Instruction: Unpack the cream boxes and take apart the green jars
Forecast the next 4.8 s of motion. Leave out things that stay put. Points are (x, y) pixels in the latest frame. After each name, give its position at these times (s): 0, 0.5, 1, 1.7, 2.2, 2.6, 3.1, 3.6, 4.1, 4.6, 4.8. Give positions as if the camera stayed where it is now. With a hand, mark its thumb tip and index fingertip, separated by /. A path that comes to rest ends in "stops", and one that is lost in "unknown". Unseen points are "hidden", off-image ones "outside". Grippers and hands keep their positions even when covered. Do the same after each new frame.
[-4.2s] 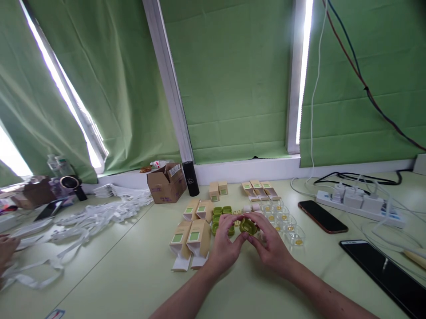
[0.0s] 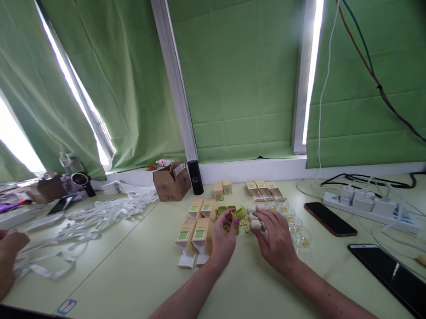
green square jar lid: (239, 214) (250, 224) (241, 219) (238, 233) (236, 240) stops
left hand: (238, 216)/(235, 210) (244, 221)/(246, 235) (235, 215)/(238, 222) (236, 237)/(243, 240) (232, 247)/(239, 252) (231, 246)/(239, 250) (234, 246)/(239, 250) (234, 243)/(238, 243) (223, 203)/(225, 198) (226, 192)/(225, 180) (226, 193)/(227, 185)
right hand: (255, 228)/(253, 216) (253, 230)/(254, 217) (252, 232)/(251, 218) (257, 228)/(254, 226) (256, 229)/(252, 227) (256, 229)/(252, 227) (256, 230)/(252, 228) (256, 229)/(253, 229) (247, 260)/(251, 265) (246, 271)/(252, 272) (245, 271)/(252, 272)

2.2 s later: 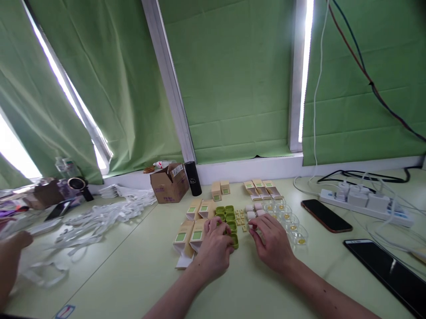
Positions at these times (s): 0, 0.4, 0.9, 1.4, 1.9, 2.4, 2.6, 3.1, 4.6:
cream carton with green label: (225, 187) (225, 187) (225, 187) (225, 187) (225, 187) (225, 187) (225, 187) (228, 187) (250, 245)
left hand: (230, 247)/(236, 253) (229, 246)/(236, 250) (231, 246)/(237, 250) (232, 243)/(235, 243) (220, 203)/(222, 198) (224, 192)/(223, 180) (224, 193)/(225, 185) (228, 192)/(230, 186) (239, 249)/(241, 227)
right hand: (253, 229)/(249, 227) (252, 229)/(249, 227) (252, 229)/(248, 228) (253, 229)/(249, 229) (244, 260)/(248, 265) (244, 270)/(249, 272) (242, 271)/(249, 272) (243, 263)/(249, 267) (270, 232)/(263, 223)

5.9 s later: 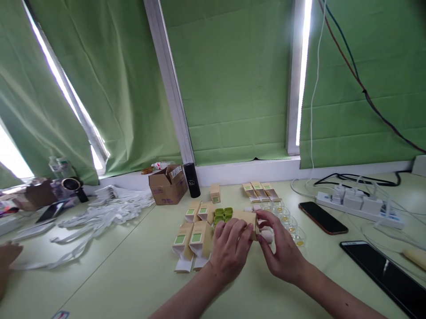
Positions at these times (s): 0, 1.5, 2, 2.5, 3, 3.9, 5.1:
cream carton with green label: (244, 223) (249, 231) (248, 229) (244, 229) (246, 230) (242, 229) (226, 219)
green jar lid with white insert: hidden hidden hidden hidden hidden (255, 224) (253, 253)
clear jar base: hidden hidden hidden hidden hidden (253, 230) (255, 265)
left hand: (249, 235)/(252, 227) (246, 242)/(248, 231) (245, 241)/(244, 218) (241, 237)/(239, 215) (245, 238)/(249, 221) (243, 236)/(246, 219) (224, 215)/(219, 206)
right hand: (261, 235)/(257, 214) (270, 227)/(264, 217) (269, 233)/(256, 226) (266, 233)/(255, 227) (256, 231)/(252, 228) (264, 222)/(262, 224) (256, 243)/(257, 249)

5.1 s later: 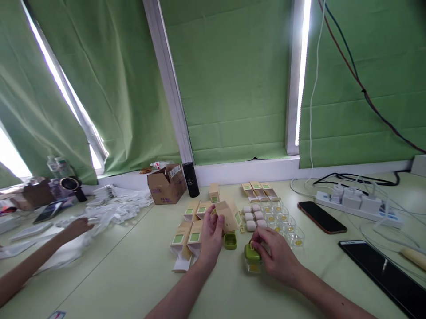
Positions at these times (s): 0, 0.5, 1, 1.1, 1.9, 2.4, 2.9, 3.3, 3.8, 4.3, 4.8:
cream carton with green label: (225, 218) (230, 222) (237, 228) (241, 228) (248, 218) (247, 219) (247, 221) (247, 218) (248, 218) stops
left hand: (222, 214)/(217, 205) (225, 216)/(225, 212) (227, 217)/(230, 211) (231, 219)/(234, 212) (242, 235)/(239, 213) (242, 235)/(239, 214) (242, 236)/(239, 216) (240, 236)/(238, 215) (241, 235)/(239, 214) (239, 234)/(239, 214) (237, 230)/(241, 219)
right hand: (254, 242)/(256, 248) (254, 253)/(251, 255) (251, 233)/(248, 224) (249, 235)/(246, 226) (255, 225)/(253, 220) (252, 228)/(252, 220) (250, 232)/(250, 222) (252, 228)/(250, 222) (253, 227)/(251, 221) (256, 223)/(253, 219) (255, 224)/(253, 218)

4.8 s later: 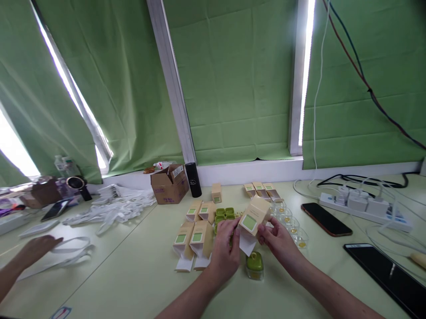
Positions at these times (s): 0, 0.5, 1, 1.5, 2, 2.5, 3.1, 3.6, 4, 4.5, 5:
cream carton with green label: (254, 219) (253, 221) (253, 225) (250, 229) (231, 212) (243, 223) (231, 184) (238, 192) (241, 191) stops
left hand: (240, 231)/(243, 220) (244, 235)/(239, 217) (240, 226)/(238, 215) (240, 224)/(241, 221) (229, 222)/(226, 221) (224, 222)/(233, 222) (229, 183)/(224, 182) (238, 190)/(234, 188) (245, 192)/(241, 188) (240, 204)/(242, 198) (259, 277)/(260, 255)
right hand: (258, 225)/(256, 218) (257, 226)/(254, 225) (258, 224)/(256, 224) (256, 228)/(252, 222) (265, 222)/(261, 219) (264, 222)/(263, 220) (262, 224)/(260, 222) (264, 222)/(261, 220) stops

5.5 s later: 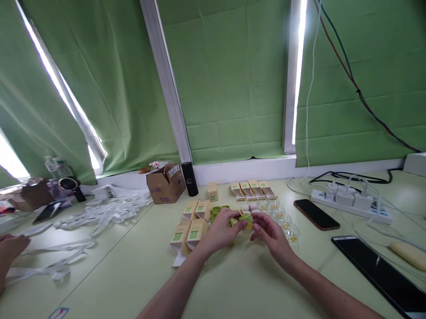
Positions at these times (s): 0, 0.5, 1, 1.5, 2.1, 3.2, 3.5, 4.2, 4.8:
green jar lid with white insert: (244, 220) (248, 219) (246, 223) (247, 227) (246, 226) (229, 214) (229, 216) stops
clear jar base: (248, 226) (251, 225) (253, 223) (253, 224) (253, 224) (265, 213) (274, 229) (276, 234) (274, 238)
left hand: (247, 222)/(245, 220) (237, 215)/(241, 218) (244, 224)/(242, 218) (244, 231)/(247, 234) (241, 229)/(244, 234) (225, 211)/(222, 217) stops
right hand: (254, 223)/(251, 217) (259, 220)/(253, 220) (252, 228)/(254, 215) (255, 233)/(251, 220) (254, 232)/(248, 219) (275, 218)/(273, 220) (282, 232)/(279, 234) (287, 235)/(282, 237) (272, 225)/(262, 214)

